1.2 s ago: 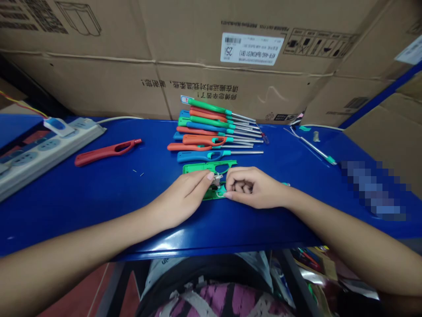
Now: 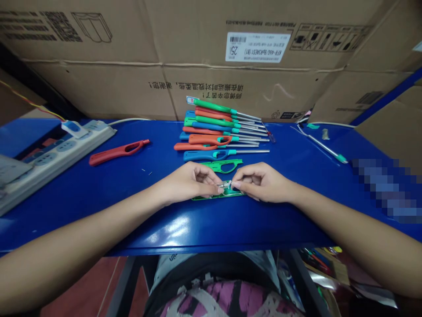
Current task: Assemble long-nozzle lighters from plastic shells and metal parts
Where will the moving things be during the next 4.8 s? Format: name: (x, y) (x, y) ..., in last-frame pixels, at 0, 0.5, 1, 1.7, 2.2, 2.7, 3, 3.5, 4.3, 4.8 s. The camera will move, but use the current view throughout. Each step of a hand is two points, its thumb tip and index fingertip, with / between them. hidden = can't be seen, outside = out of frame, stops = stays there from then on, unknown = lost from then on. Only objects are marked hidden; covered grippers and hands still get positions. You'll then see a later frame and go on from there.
right hand: (232, 188)/(235, 190) (232, 186)/(235, 190) (232, 188)/(236, 190) (232, 189)/(236, 190) (232, 187)/(236, 190) (231, 187)/(235, 190) (231, 187)/(235, 191) (230, 181)/(234, 183) (230, 179)/(233, 183) (228, 184)/(233, 184)

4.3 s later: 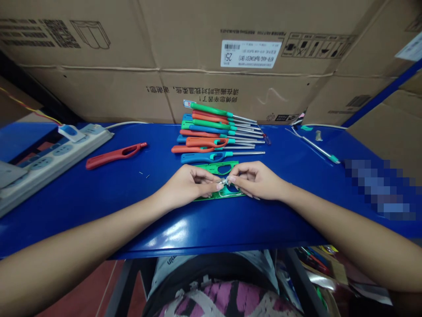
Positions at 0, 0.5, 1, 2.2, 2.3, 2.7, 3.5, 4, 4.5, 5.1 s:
green lighter body with metal nozzle: (220, 195) (220, 195) (220, 195) (222, 187) (222, 187) (220, 188) (221, 187) (221, 187) (228, 185) (222, 187)
small lighter valve insert with wire: (223, 181) (224, 182) (225, 177) (215, 186) stops
left hand: (226, 189)/(224, 184) (226, 189)/(224, 184) (227, 184)/(226, 180) (212, 193)/(212, 189) (212, 193)/(213, 188) (212, 190)/(210, 191) (217, 190)/(209, 191) (214, 190)/(212, 192) (219, 192)/(226, 186) (207, 175)/(208, 170)
right hand: (227, 180)/(230, 185) (225, 186)/(230, 186) (227, 172)/(233, 179) (233, 161)/(232, 171) (232, 163)/(231, 171) (225, 180)/(223, 174) (222, 183)/(222, 172) (221, 184)/(222, 172) (251, 183)/(256, 181) (244, 168)/(236, 166)

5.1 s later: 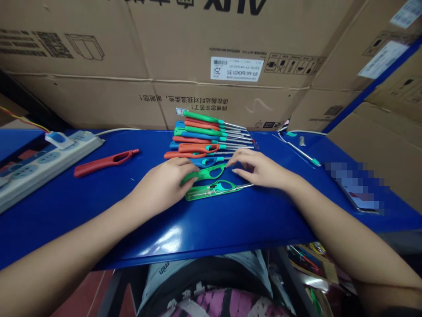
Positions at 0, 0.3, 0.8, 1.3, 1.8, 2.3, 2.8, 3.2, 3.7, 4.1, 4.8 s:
green lighter body with metal nozzle: (212, 189) (212, 189) (212, 189) (213, 192) (212, 191) (212, 192) (213, 191) (215, 177) (210, 160) (207, 157) (212, 165)
green shell cover half: (204, 173) (207, 173) (214, 183) (213, 188) (212, 189) (212, 189) (212, 189) hidden hidden hidden hidden
left hand: (199, 180)/(200, 175) (199, 176)/(199, 172) (207, 192)/(207, 184) (204, 198)/(204, 189) (202, 199)/(202, 189) (203, 199)/(203, 188) (199, 197)/(199, 192) (206, 182)/(203, 177) (194, 166)/(191, 163) (192, 163)/(191, 159) (198, 172)/(205, 162)
right hand: (234, 172)/(227, 170) (226, 175)/(226, 174) (228, 189)/(220, 175) (226, 196)/(221, 183) (225, 196)/(221, 184) (225, 195)/(221, 184) (226, 195)/(220, 185) (229, 181)/(228, 178) (250, 159)/(250, 149) (249, 157)/(249, 157) (237, 168)/(233, 166)

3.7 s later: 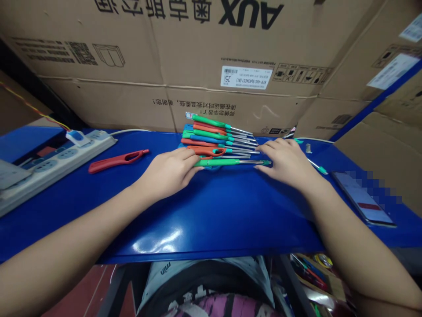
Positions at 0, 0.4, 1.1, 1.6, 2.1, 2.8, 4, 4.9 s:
green lighter body with metal nozzle: (216, 163) (214, 160) (219, 168) (220, 170) (213, 167) (221, 186) (230, 194) (223, 195)
small dark red screwdriver: hidden hidden hidden hidden hidden hidden (224, 146) (174, 151)
left hand: (201, 168)/(198, 165) (200, 165)/(198, 161) (205, 174)/(212, 165) (208, 179)/(213, 169) (204, 149)/(211, 158) (215, 193)/(212, 183) (212, 203)/(221, 196) (219, 203)/(226, 185)
right hand: (255, 164)/(255, 154) (254, 162)/(254, 162) (243, 172)/(239, 170) (249, 170)/(244, 168) (243, 172)/(240, 169) (243, 187)/(244, 183) (231, 145)/(229, 145) (183, 137)/(185, 145)

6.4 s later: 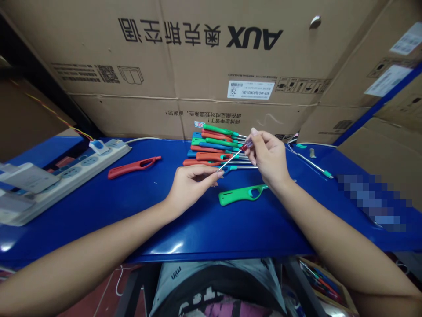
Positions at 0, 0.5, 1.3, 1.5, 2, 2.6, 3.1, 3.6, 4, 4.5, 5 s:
green lighter body with metal nozzle: (241, 194) (241, 194) (238, 195) (236, 196) stops
small dark red screwdriver: (242, 149) (243, 150) (234, 165) (231, 165) (228, 172) (226, 175) (225, 176) (228, 176) (228, 176) (228, 176) (229, 182)
left hand: (224, 175)/(222, 174) (227, 180)/(225, 180) (232, 195)/(228, 200) (231, 193)/(227, 190) (229, 207)/(233, 191) (227, 205)/(227, 199) (226, 205)/(226, 198) (227, 205)/(228, 195) (227, 205)/(227, 196) (227, 205)/(229, 194) (227, 205)/(230, 193)
right hand: (252, 127)/(248, 143) (251, 129)/(247, 145) (226, 166)/(224, 152) (226, 170)/(219, 145) (225, 176)/(214, 159) (226, 179)/(210, 164) (223, 178)/(213, 171) (220, 180)/(217, 172) (221, 180)/(220, 175) (221, 178)/(212, 166) (226, 172)/(208, 166)

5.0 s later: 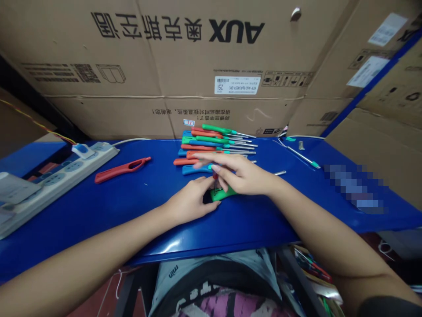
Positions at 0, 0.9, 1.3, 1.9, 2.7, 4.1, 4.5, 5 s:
green lighter body with metal nozzle: (224, 193) (226, 191) (232, 187) (211, 132) stops
small dark red screwdriver: (216, 179) (256, 163) (272, 156) (276, 145) (268, 151) stops
red shell half: (121, 169) (121, 169) (121, 169) (121, 169) (121, 174) (219, 181) stops
red shell half: hidden hidden hidden hidden hidden (232, 201) (229, 201) (219, 196)
metal nozzle tube with teal collar: (303, 157) (303, 157) (303, 157) (303, 157) (303, 157) (303, 157) (299, 150) (294, 142)
left hand: (218, 201)/(221, 190) (224, 195)/(226, 185) (222, 191)/(226, 184) (202, 131)/(204, 128) (109, 178)/(119, 169) (217, 186)/(218, 168) (228, 205)/(222, 196) (209, 203)/(207, 198)
right hand: (212, 170)/(195, 165) (211, 178)/(215, 174) (241, 158)/(240, 159) (271, 149)/(263, 149) (261, 149)/(257, 142) (243, 187)/(255, 193) (275, 148)/(276, 148) (293, 146)/(294, 146)

